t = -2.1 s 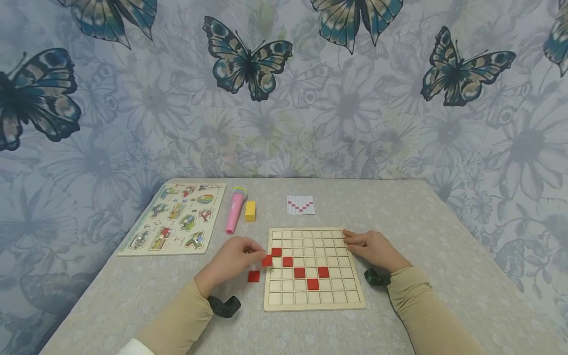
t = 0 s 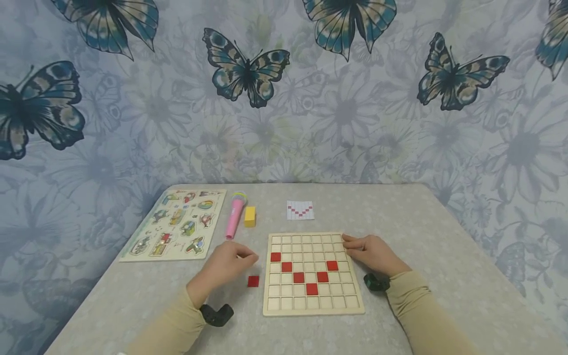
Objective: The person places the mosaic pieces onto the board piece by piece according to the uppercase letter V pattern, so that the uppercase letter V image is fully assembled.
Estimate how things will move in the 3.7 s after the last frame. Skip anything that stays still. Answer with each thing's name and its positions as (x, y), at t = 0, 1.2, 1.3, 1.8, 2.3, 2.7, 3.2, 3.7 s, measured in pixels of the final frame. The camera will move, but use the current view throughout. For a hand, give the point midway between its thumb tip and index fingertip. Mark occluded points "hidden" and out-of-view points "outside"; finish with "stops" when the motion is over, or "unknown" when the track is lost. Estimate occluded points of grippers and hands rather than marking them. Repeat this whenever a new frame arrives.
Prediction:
red square mosaic tile: (253, 281) (253, 281) (250, 278) (251, 275) (260, 266) (300, 259) (338, 251) hidden
left hand: (254, 258) (244, 277) (242, 275) (241, 271) (251, 263) (291, 256) (327, 248) unknown

